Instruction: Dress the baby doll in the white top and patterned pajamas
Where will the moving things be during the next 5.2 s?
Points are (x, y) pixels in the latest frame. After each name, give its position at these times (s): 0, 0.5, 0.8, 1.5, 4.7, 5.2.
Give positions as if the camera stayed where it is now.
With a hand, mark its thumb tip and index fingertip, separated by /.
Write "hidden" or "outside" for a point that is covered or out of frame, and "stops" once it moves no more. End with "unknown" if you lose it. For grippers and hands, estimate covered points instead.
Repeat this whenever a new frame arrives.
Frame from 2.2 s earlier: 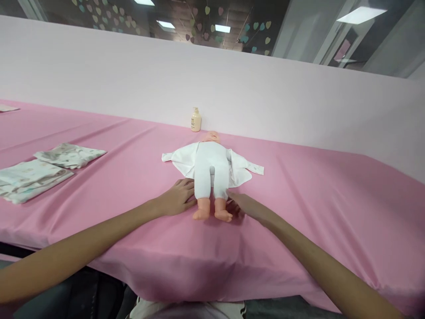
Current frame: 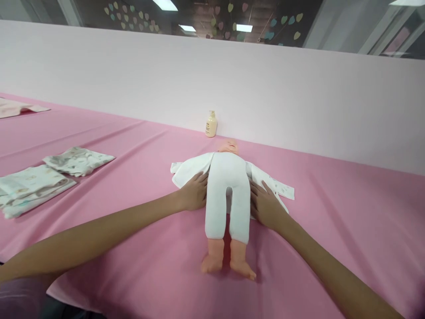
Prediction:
white baby top: (193, 169) (193, 169) (196, 167) (194, 176) (173, 211) (173, 211)
left hand: (212, 196)/(222, 188) (206, 197)/(215, 186) (200, 188)/(206, 178) (178, 181)/(170, 184) unknown
right hand: (247, 201)/(238, 189) (253, 209)/(240, 202) (261, 196)/(253, 189) (268, 205)/(261, 190) unknown

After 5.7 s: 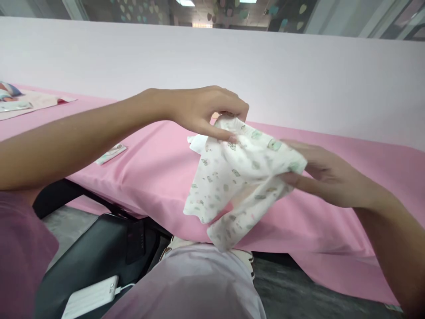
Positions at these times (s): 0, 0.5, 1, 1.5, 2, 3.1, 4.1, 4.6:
patterned pajama pants: (242, 173) (244, 152) (247, 158) (252, 150) (255, 150) (262, 121) (231, 189) (229, 187)
left hand: (236, 146)/(230, 131) (262, 103)/(252, 102) (259, 99)/(250, 105) (245, 101)/(244, 105) (241, 132)/(242, 127) unknown
right hand: (277, 177)/(273, 173) (258, 182)/(245, 166) (258, 170)/(239, 164) (255, 159)/(244, 145) (253, 137)/(246, 127) (271, 109)/(263, 118) (226, 181)/(228, 180) (226, 180)/(227, 167)

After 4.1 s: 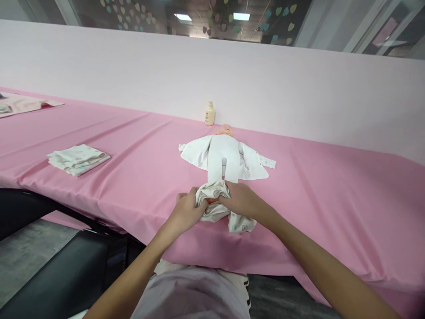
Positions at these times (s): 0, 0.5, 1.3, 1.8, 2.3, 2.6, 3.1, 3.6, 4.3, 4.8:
patterned pajama pants: (222, 204) (220, 202) (229, 191) (231, 192) (232, 194) (230, 192) (231, 193) (235, 189) (231, 187) (225, 187)
left hand: (205, 198)/(205, 199) (205, 198)/(206, 198) (210, 175)/(212, 170) (236, 177)/(228, 175) (226, 188)/(226, 186) (230, 176)/(231, 176) (229, 178)/(228, 179) (230, 187)/(230, 184) (232, 174)/(235, 172) (226, 180)/(233, 177)
right hand: (216, 195)/(220, 194) (217, 194)/(219, 179) (232, 173)/(229, 175) (240, 165)/(235, 175) (245, 168)/(249, 178) (241, 178)/(237, 181) (239, 183)/(236, 184) (240, 164)/(233, 166) (238, 188)/(229, 180) (241, 171)/(230, 168)

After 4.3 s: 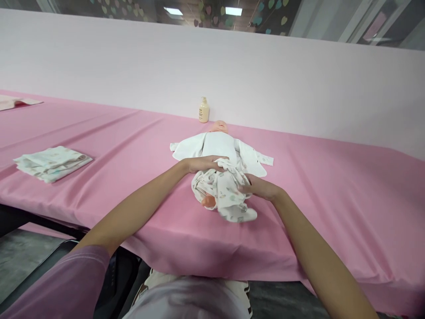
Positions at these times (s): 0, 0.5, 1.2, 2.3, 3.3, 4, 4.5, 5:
patterned pajama pants: (227, 189) (221, 188) (227, 185) (228, 179) (228, 179) (230, 195) (239, 204) (238, 203)
left hand: (228, 173)/(231, 171) (221, 181)/(229, 177) (225, 178)/(231, 173) (226, 176)/(232, 173) (225, 184)/(229, 179) (228, 195)/(235, 191) (230, 204)/(228, 194) (225, 207)/(227, 196)
right hand: (235, 189)/(225, 180) (238, 170)/(226, 168) (236, 168)/(228, 165) (240, 171)/(232, 171) (235, 174)/(231, 164) (235, 197)/(235, 189) (247, 211)/(250, 213) (245, 203)/(243, 203)

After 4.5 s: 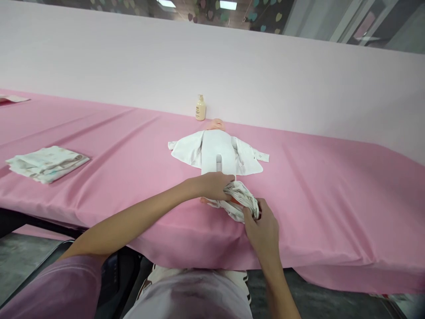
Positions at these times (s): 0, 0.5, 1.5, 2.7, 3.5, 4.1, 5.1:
patterned pajama pants: (238, 199) (237, 199) (228, 183) (219, 184) (220, 182) stops
left hand: (229, 200)/(228, 191) (225, 202)/(226, 192) (225, 182)/(222, 178) unknown
right hand: (246, 206)/(248, 208) (244, 198)/(242, 198) (243, 183)/(237, 180) (235, 163)/(229, 170) (229, 163)/(230, 166) (229, 152)/(232, 155) (234, 155)/(234, 161)

